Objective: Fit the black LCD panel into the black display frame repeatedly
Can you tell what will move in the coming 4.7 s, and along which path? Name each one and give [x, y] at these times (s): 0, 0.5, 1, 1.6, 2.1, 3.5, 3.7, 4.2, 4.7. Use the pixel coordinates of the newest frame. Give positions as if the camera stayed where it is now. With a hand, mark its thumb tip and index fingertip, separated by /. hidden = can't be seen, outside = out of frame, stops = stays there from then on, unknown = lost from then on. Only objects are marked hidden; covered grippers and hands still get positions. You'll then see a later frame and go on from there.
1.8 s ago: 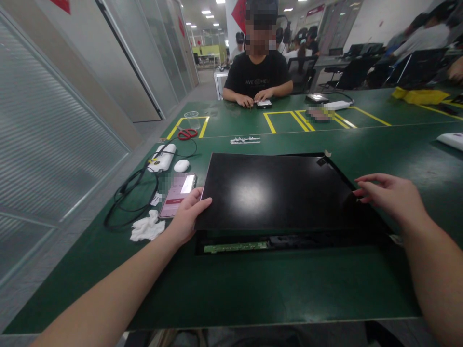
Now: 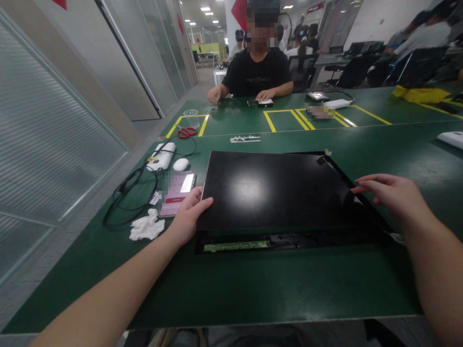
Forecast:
left hand: [217, 200]/[212, 191] [215, 201]/[213, 193] [218, 202]/[215, 195] [217, 203]/[213, 196] [216, 202]/[213, 195] [217, 205]/[220, 195] [222, 211]/[223, 206] [223, 215]/[216, 212] [223, 213]/[209, 217]
right hand: [360, 184]/[356, 183] [360, 185]/[355, 185] [351, 185]/[348, 185] [351, 185]/[348, 186] [350, 187]/[347, 188] [352, 186]/[351, 189] stops

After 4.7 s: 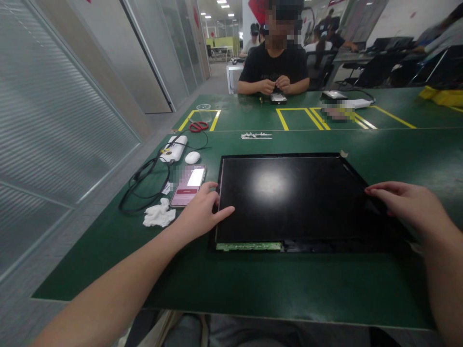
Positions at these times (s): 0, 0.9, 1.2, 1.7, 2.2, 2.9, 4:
left hand: [232, 208]/[218, 210] [229, 201]/[217, 208] [228, 200]/[217, 208] [231, 209]/[219, 209] [232, 209]/[217, 209] [233, 206]/[219, 208] [227, 201]/[220, 201]

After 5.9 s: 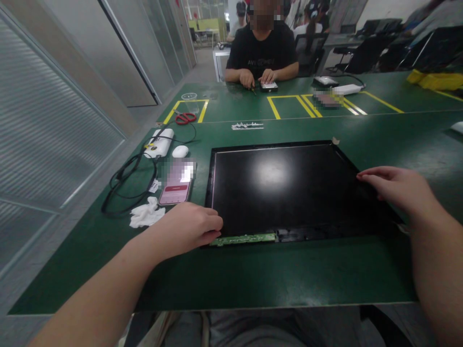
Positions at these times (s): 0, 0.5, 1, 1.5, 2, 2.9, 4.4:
left hand: [213, 231]/[214, 235] [211, 231]/[212, 239] [210, 231]/[211, 239] [214, 199]/[217, 182] [216, 201]/[217, 185] [210, 195]/[215, 172] [221, 189]/[217, 175]

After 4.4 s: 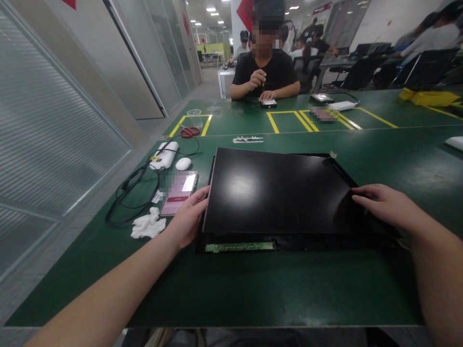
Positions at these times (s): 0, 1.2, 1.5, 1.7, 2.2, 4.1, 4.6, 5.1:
black LCD panel: [282, 189] [283, 191] [283, 190] [283, 188] [288, 169] hidden [396, 163] [387, 165]
left hand: [221, 201]/[218, 187] [223, 206]/[224, 187] [222, 207]/[221, 184] [221, 209]/[219, 182] [205, 196]/[198, 168] [229, 257]/[244, 225] stops
right hand: [351, 196]/[351, 195] [350, 197]/[351, 195] [350, 197]/[351, 194] [351, 194]/[353, 183] [376, 180]/[375, 174] unknown

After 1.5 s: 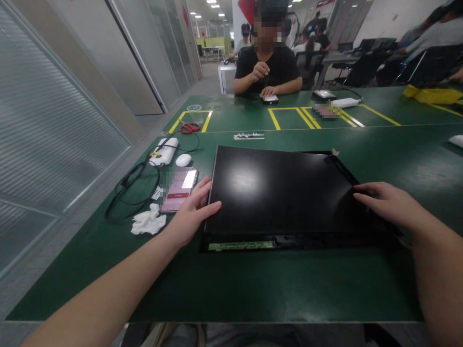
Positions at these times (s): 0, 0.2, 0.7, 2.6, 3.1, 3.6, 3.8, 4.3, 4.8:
black LCD panel: [284, 187] [284, 185] [290, 166] hidden [399, 162] [389, 163] stops
left hand: [223, 204]/[221, 180] [222, 205]/[220, 178] [206, 192]/[199, 165] [229, 253]/[245, 222] [228, 251]/[245, 222] [228, 252]/[244, 222] [228, 252]/[245, 222] [228, 252]/[243, 221] [231, 252]/[241, 219]
right hand: [351, 195]/[352, 192] [352, 192]/[354, 181] [379, 178]/[378, 172] unknown

